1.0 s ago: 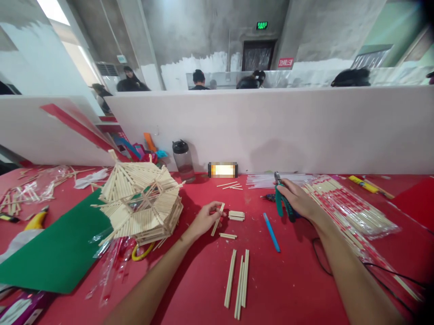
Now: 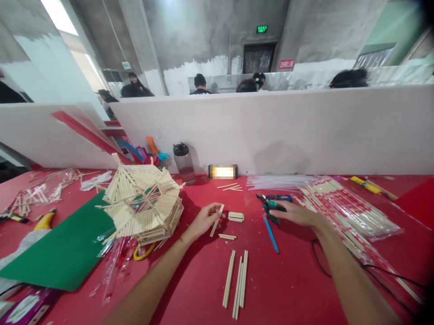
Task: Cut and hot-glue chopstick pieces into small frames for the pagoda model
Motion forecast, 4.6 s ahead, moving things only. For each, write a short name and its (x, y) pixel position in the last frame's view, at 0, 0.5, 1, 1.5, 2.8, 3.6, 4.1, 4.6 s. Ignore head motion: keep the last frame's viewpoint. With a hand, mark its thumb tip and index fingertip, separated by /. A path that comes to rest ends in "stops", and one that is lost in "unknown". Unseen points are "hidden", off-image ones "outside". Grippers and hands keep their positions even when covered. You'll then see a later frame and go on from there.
green-handled cutting pliers: (270, 208) (264, 206) (251, 208) (248, 208) (246, 209) (245, 209) (246, 222) (254, 245)
right hand: (270, 212)/(265, 210) (262, 213)/(259, 209) (248, 214)/(246, 208) (246, 215)/(244, 207) (241, 214)/(242, 210) (241, 215)/(242, 210) (249, 230)/(249, 220) (239, 238)/(238, 225)

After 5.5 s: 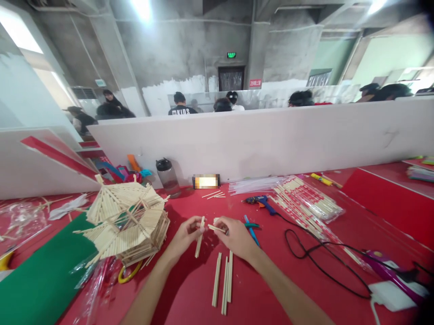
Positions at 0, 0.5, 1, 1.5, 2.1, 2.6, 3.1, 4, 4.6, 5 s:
green-handled cutting pliers: (252, 226) (252, 226) (252, 226) (252, 226) (252, 226) (252, 226) (234, 238) (271, 278) stops
blue marker pen: (252, 232) (252, 232) (252, 232) (252, 232) (252, 232) (252, 232) (250, 230) (248, 226) (239, 226) (240, 228)
long wooden chopstick piece: (200, 237) (207, 243) (205, 247) (204, 247) (202, 250) (205, 246) (199, 244) stops
short wooden chopstick piece: (216, 228) (221, 236) (220, 238) (218, 241) (219, 240) (218, 240) (214, 236) (212, 235) (211, 234) (209, 237)
left hand: (206, 229)/(206, 222) (214, 238)/(213, 220) (215, 237)/(215, 223) (214, 237)/(213, 221) (214, 238)/(218, 234) (215, 237)/(218, 236) (209, 232)/(210, 233) (208, 232)/(209, 232) (206, 232)/(206, 232) (203, 233)/(204, 236)
right hand: (216, 232)/(215, 231) (220, 236)/(218, 236) (219, 236)/(217, 237) (219, 240)/(218, 239) (219, 240)/(217, 239) (219, 241)/(217, 240) (232, 241)/(233, 223) (249, 226)/(251, 218) (239, 225)/(238, 227) (239, 227)/(242, 226)

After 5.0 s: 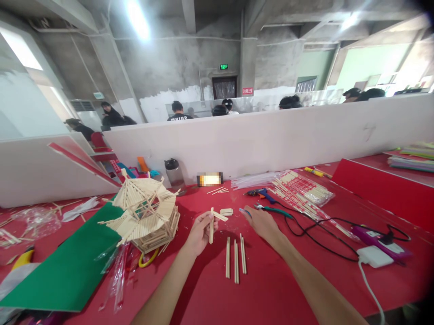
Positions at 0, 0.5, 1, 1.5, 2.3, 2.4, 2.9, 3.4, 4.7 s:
long wooden chopstick piece: (212, 226) (214, 227) (214, 228) (215, 231) (220, 234) stops
short wooden chopstick piece: (220, 216) (224, 217) (226, 218) (228, 220) (232, 224) stops
left hand: (214, 214)/(215, 218) (218, 216)/(219, 217) (220, 218)/(220, 218) (221, 218)/(222, 220) (227, 221)/(228, 223) stops
right hand: (243, 212)/(246, 213) (255, 214)/(252, 204) (254, 215)/(253, 210) (247, 204)/(239, 209) (238, 217)/(236, 216) (239, 219)/(236, 217) stops

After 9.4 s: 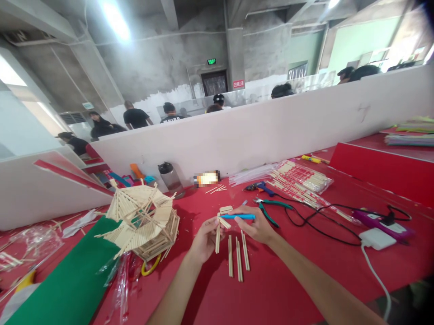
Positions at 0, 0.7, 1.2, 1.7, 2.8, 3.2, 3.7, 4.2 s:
blue marker pen: (239, 217) (240, 211) (239, 208) (244, 204) (237, 212) (240, 207) (238, 214) (236, 217)
long wooden chopstick piece: (218, 235) (218, 234) (215, 229) (209, 224) (216, 228) hidden hidden hidden
left hand: (221, 221)/(222, 225) (222, 220)/(223, 225) (221, 217)/(222, 218) (213, 221)/(212, 223) (225, 226)/(228, 219) (218, 217)/(218, 216) (218, 218)/(219, 216) (219, 221)/(217, 223)
right hand: (236, 218)/(229, 216) (237, 212)/(230, 209) (232, 216)/(231, 214) (240, 212)/(236, 207) (226, 224)/(229, 218) (239, 207)/(232, 208) (235, 209)/(237, 213) (232, 215)/(235, 217)

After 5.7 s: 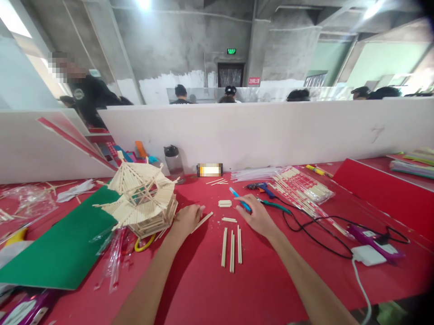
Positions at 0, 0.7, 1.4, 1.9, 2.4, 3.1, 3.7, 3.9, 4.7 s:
green-handled cutting pliers: (271, 205) (266, 207) (246, 204) (232, 214) (231, 216) (232, 211) (237, 210) (238, 210) (233, 213)
long wooden chopstick piece: (202, 222) (208, 211) (212, 210) (213, 209) stops
left hand: (204, 208)/(201, 217) (210, 213)/(210, 211) (216, 204)/(220, 206) (218, 205)/(221, 208) (219, 205)/(222, 209) (220, 207)/(224, 209) (221, 207)/(224, 208) (221, 207)/(225, 207) (221, 208)/(221, 213)
right hand: (239, 208)/(236, 202) (258, 209)/(265, 196) (248, 201)/(242, 203) (236, 214)/(229, 210) (235, 216)/(229, 210) (237, 218)/(230, 203) (239, 218)/(232, 201) (239, 218)/(232, 200) (231, 222)/(225, 206)

